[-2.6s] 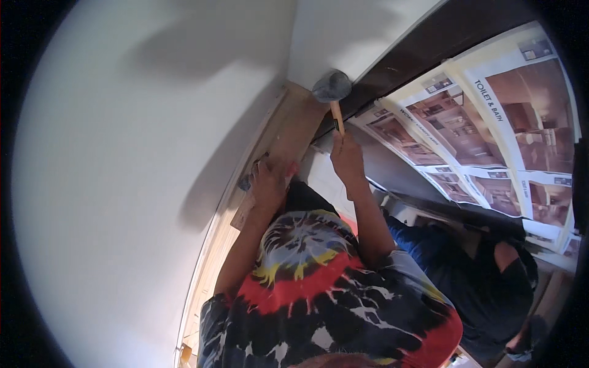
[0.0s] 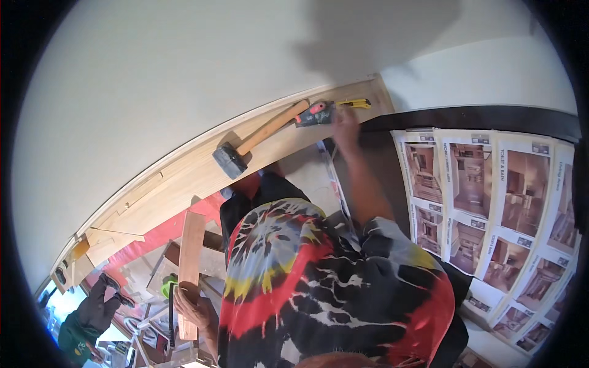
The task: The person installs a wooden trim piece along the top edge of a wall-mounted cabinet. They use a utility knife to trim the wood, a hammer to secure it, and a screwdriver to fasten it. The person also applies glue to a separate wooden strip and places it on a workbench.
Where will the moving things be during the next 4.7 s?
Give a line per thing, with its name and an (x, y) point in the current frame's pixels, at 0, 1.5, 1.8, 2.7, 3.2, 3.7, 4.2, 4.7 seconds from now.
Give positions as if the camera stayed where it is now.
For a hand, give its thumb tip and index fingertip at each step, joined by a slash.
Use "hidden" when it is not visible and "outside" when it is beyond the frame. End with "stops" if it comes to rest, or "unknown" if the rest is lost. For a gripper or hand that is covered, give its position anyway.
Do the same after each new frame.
short flat wooden plank: (190, 271) (205, 235) (203, 234) (210, 229) (205, 224) (178, 213) (161, 197) (170, 198)
left hand: (192, 295)/(177, 287) (208, 267)/(189, 261) (209, 266)/(189, 259) (218, 261)/(197, 255) (213, 259)/(191, 249) (177, 253)/(158, 235) (149, 226)/(141, 206) (151, 220)/(146, 205)
right hand: (333, 116)/(335, 111) (381, 90)/(382, 89) (388, 108)/(389, 107) (391, 110)/(388, 105) (380, 110)/(379, 105) (266, 145)/(266, 138) (343, 124)/(347, 123) (338, 112)/(338, 101)

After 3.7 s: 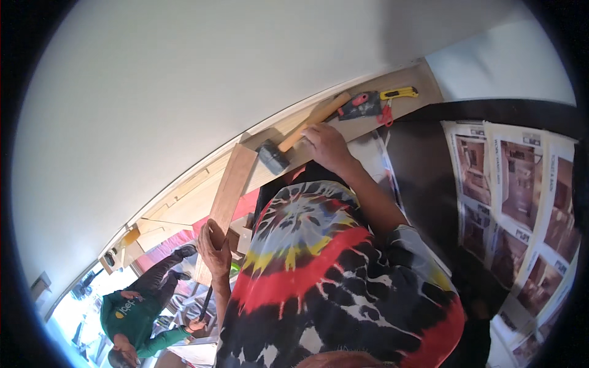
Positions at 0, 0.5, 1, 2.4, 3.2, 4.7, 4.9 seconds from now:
short flat wooden plank: (223, 208) (209, 192) (216, 193) (252, 176) stops
yellow utility knife: (398, 93) (398, 93) (404, 89) (441, 87) (439, 95) (457, 100) (457, 105)
left hand: (224, 242)/(206, 226) (199, 217)/(191, 200) (201, 212)/(195, 199) (450, 112)/(436, 101) (442, 119)/(438, 104) (437, 114)/(432, 92) (438, 116)/(434, 94)
right hand: (307, 140)/(307, 133) (389, 112)/(393, 112) (383, 100)/(382, 87) (446, 91)/(445, 88) (444, 95)/(444, 91) stops

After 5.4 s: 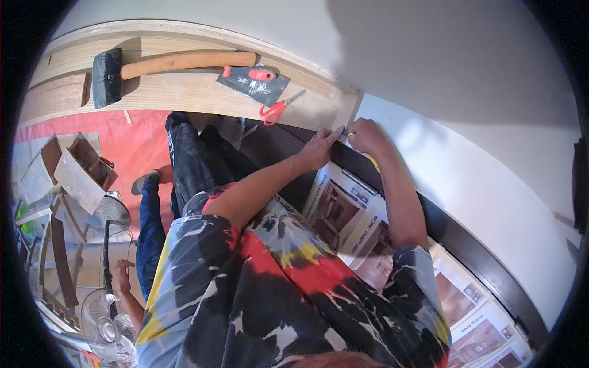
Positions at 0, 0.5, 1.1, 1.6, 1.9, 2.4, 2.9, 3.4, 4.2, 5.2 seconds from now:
yellow utility knife: (362, 149) (360, 150) (360, 148) (360, 148) (359, 148) (354, 141) (367, 147) (371, 155) (366, 154) (312, 95)
left hand: (327, 151)/(340, 127) (326, 152)/(340, 130) (322, 154)/(338, 130) (323, 154)/(338, 131) (321, 155)/(337, 131) (321, 157)/(334, 136) (335, 158)/(338, 136) (341, 138)/(338, 135) (338, 139)/(333, 135) (229, 134)/(227, 130)
right hand: (350, 139)/(353, 134) (351, 141)/(353, 136) (351, 141)/(353, 135) (350, 141)/(353, 136) (350, 141)/(352, 136) (349, 144)/(352, 142) (366, 131)/(369, 129) (371, 142)/(373, 139) (369, 140)/(370, 136) (261, 101)/(263, 94)

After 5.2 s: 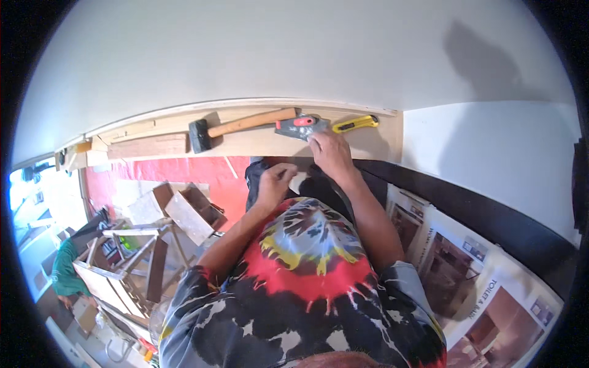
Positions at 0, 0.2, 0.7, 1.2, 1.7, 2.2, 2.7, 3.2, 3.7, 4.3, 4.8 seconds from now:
dark gray sandpaper pad: (302, 129) (302, 129) (300, 129) (346, 190) (372, 160) (376, 154) (379, 155) (374, 154) (363, 161) (301, 152) (332, 131)
left hand: (295, 170)/(295, 168) (255, 144)/(252, 132) (245, 129)/(260, 116) (257, 138)/(268, 126) (318, 135)/(334, 128) (314, 138)/(333, 131) (313, 138)/(332, 131) (312, 141)/(332, 132) (314, 141)/(331, 134) (236, 171)/(239, 167) (179, 179)/(180, 176)
right hand: (314, 141)/(315, 136) (311, 139)/(319, 117) (312, 135)/(316, 120) (344, 187)/(348, 179) (362, 153)/(375, 158) (369, 150)/(387, 161) (370, 157)/(391, 164) (369, 156)/(388, 164) (361, 173)/(378, 177) (301, 151)/(322, 150) (285, 147)/(293, 131)

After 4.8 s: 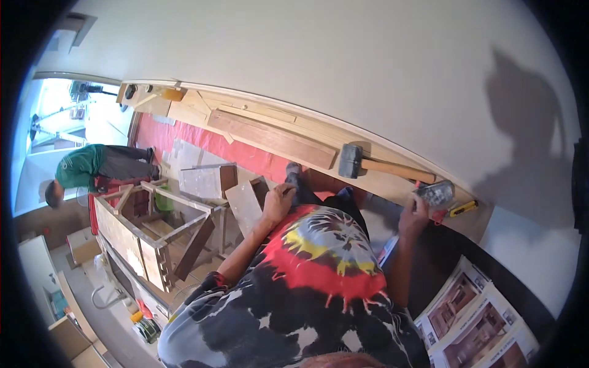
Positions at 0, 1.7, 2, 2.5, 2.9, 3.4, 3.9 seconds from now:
rubber mallet with wooden handle: (378, 167) (322, 160) (327, 156) (323, 145) (327, 137) stops
long thin wooden strip: (276, 122) (290, 123) (290, 112) (252, 99) (249, 108) (340, 168) (403, 167)
left hand: (293, 189)/(293, 186) (239, 110)/(246, 104) (226, 99)/(231, 93) (123, 84)/(129, 76) (108, 95)/(110, 81) (167, 83)/(168, 76) (378, 62)/(387, 65)
right hand: (407, 201)/(417, 190) (296, 164)/(303, 140) (298, 161)/(305, 142) (293, 147)/(302, 133) (311, 137)/(314, 123) (419, 244)/(421, 239) (422, 257)/(418, 255)

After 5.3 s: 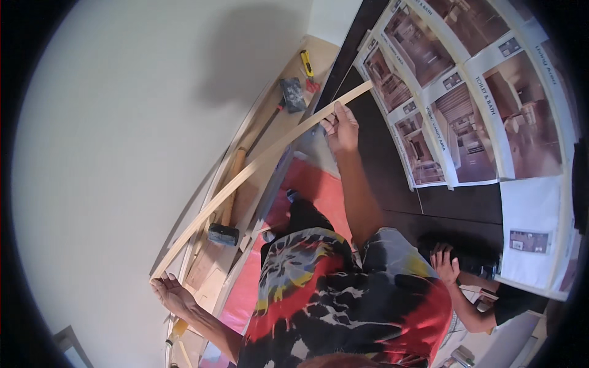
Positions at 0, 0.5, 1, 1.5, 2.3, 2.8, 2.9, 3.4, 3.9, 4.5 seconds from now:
long thin wooden strip: (258, 163) (264, 161) (232, 201) (236, 316) outside outside (227, 358) (220, 352) outside outside
bottle of amber glue: (179, 328) (179, 328) (179, 328) (179, 328) (179, 328) (179, 328) (179, 325) (180, 307) (184, 280) outside
left hand: (152, 281)/(154, 276) (165, 286)/(167, 282) (204, 314)/(202, 310) (264, 362)/(262, 359) outside outside outside/(269, 358) outside/(253, 361) outside outside
right hand: (340, 104)/(334, 104) (358, 84)/(351, 78) (343, 7)/(337, 3) (157, 82)/(162, 92) (192, 356)/(192, 353) (167, 344)/(166, 343) (176, 336)/(174, 336) (211, 269)/(200, 264) (185, 309)/(179, 293) outside

